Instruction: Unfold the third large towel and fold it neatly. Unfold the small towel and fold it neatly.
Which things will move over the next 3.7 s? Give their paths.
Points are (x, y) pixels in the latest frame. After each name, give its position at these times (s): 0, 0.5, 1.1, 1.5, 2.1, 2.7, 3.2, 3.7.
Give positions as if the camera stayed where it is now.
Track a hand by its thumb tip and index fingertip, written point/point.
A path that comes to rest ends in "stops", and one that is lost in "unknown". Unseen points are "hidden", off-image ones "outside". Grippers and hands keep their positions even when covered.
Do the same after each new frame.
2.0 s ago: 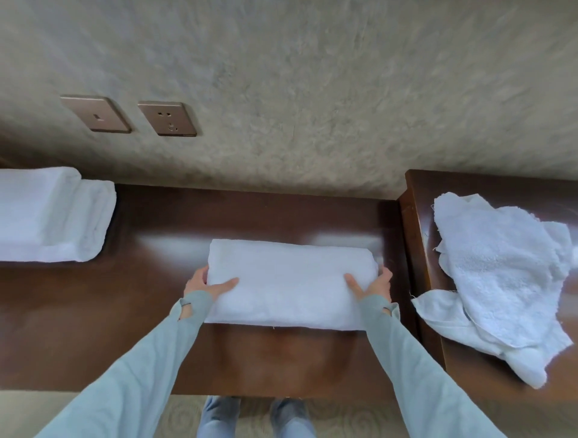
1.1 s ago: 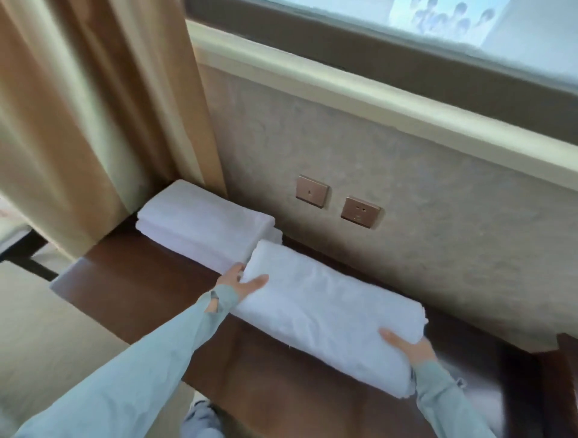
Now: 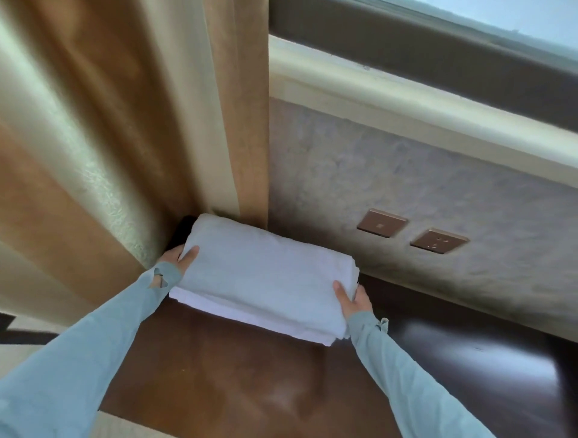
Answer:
large white towel: (267, 274) (267, 270) (303, 278) stops
left hand: (198, 245)/(191, 247) (229, 248)/(227, 226) (483, 371)/(482, 363) outside outside outside outside outside
right hand: (334, 281)/(342, 287) (305, 278)/(307, 261) (564, 420)/(577, 428) outside outside outside outside outside

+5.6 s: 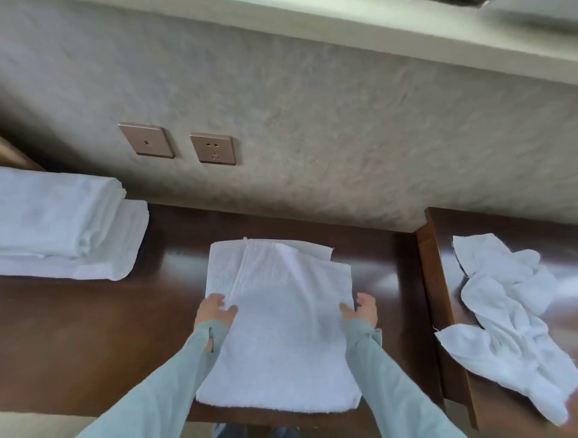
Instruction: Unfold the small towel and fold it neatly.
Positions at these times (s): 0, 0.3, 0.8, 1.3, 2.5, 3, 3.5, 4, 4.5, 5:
small white terry towel: (280, 325) (285, 326) (278, 317) (274, 315) (312, 213) (290, 240) (290, 291) (298, 269) (287, 289) (288, 279)
left hand: (232, 306)/(222, 297) (256, 263)/(241, 260) (215, 247)/(208, 242) (218, 245)/(213, 246) (197, 180)/(176, 177) (146, 128)/(146, 140) (144, 210)/(141, 199) (175, 221)/(172, 213) (203, 210)/(200, 202) (231, 210)/(236, 207)
right hand: (338, 307)/(354, 299) (335, 279)/(345, 277) (334, 270)/(343, 269) (321, 249)/(318, 250) (431, 191)/(451, 187) (437, 183)/(451, 175) (457, 263)/(450, 251) (447, 254)/(430, 244) (393, 233)/(400, 222) (361, 228)/(355, 225)

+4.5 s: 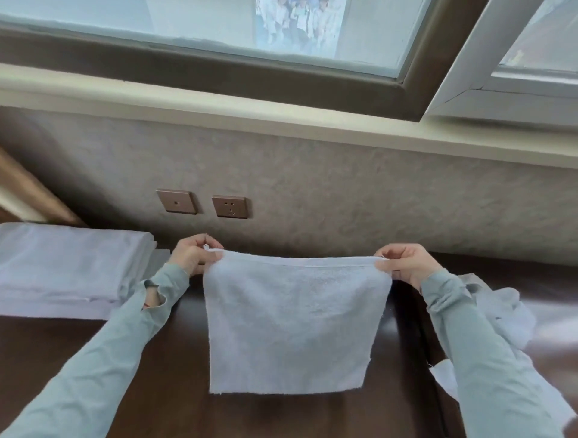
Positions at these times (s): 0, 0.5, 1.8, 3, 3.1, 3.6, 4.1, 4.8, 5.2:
small white terry towel: (291, 322) (292, 323) (292, 353) (284, 329) (274, 312) (103, 259) (81, 256) (77, 247) (77, 247)
left hand: (225, 260)/(223, 253) (243, 257)/(247, 254) (224, 375)/(239, 376) (241, 326)/(226, 323) (219, 313)/(205, 314) outside outside outside (109, 254)/(108, 258)
right hand: (373, 275)/(376, 266) (354, 271)/(350, 268) (361, 379)/(353, 379) (323, 324)/(332, 313) (310, 309)/(321, 292) (145, 241)/(158, 239) (104, 241)/(126, 236) (117, 244)/(133, 246) (203, 269)/(200, 272)

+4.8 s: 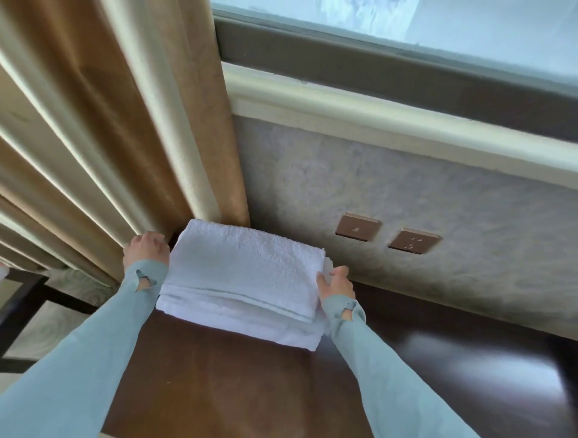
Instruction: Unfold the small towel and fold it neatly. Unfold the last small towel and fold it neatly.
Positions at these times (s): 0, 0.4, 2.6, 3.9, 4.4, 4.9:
small white frayed towel: outside outside outside (503, 380) (524, 340) (509, 380)
left hand: (160, 244)/(163, 240) (341, 292)/(333, 294) outside (489, 332)/(463, 323) (471, 267)/(445, 259) (445, 356)/(438, 370)
right hand: (320, 273)/(330, 276) (438, 324)/(442, 330) outside outside outside outside

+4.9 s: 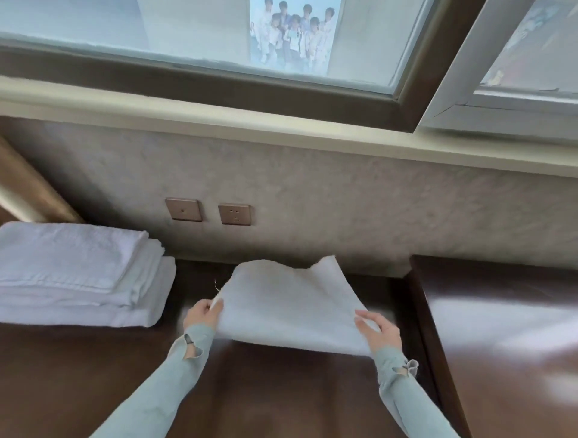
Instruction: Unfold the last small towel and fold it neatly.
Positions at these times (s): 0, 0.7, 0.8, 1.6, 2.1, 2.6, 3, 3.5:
small white frayed towel: (289, 309) (296, 350) (293, 356) (283, 356) (281, 353) (288, 362) (287, 360) (298, 342)
left hand: (224, 297)/(220, 311) (259, 349)/(253, 342) (270, 353)/(266, 349) (247, 301)/(232, 301) (266, 297)/(257, 306) (273, 312)/(264, 309) (286, 280)/(283, 277) (294, 258)/(288, 256)
right hand: (353, 321)/(353, 315) (319, 348)/(322, 339) (289, 317)/(294, 309) (270, 297)/(271, 298) (278, 304)/(279, 306) (293, 295)/(290, 306) (294, 266)/(295, 271) (315, 254)/(319, 260)

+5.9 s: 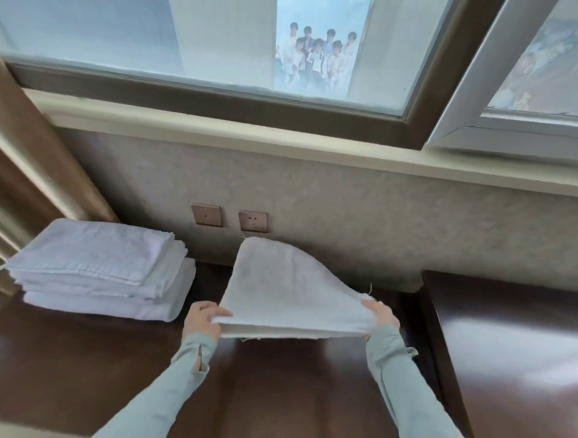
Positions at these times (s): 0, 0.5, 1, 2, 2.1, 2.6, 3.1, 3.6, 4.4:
small white frayed towel: (287, 296) (290, 304) (293, 312) (289, 361) (288, 361) (258, 343) (256, 353) stops

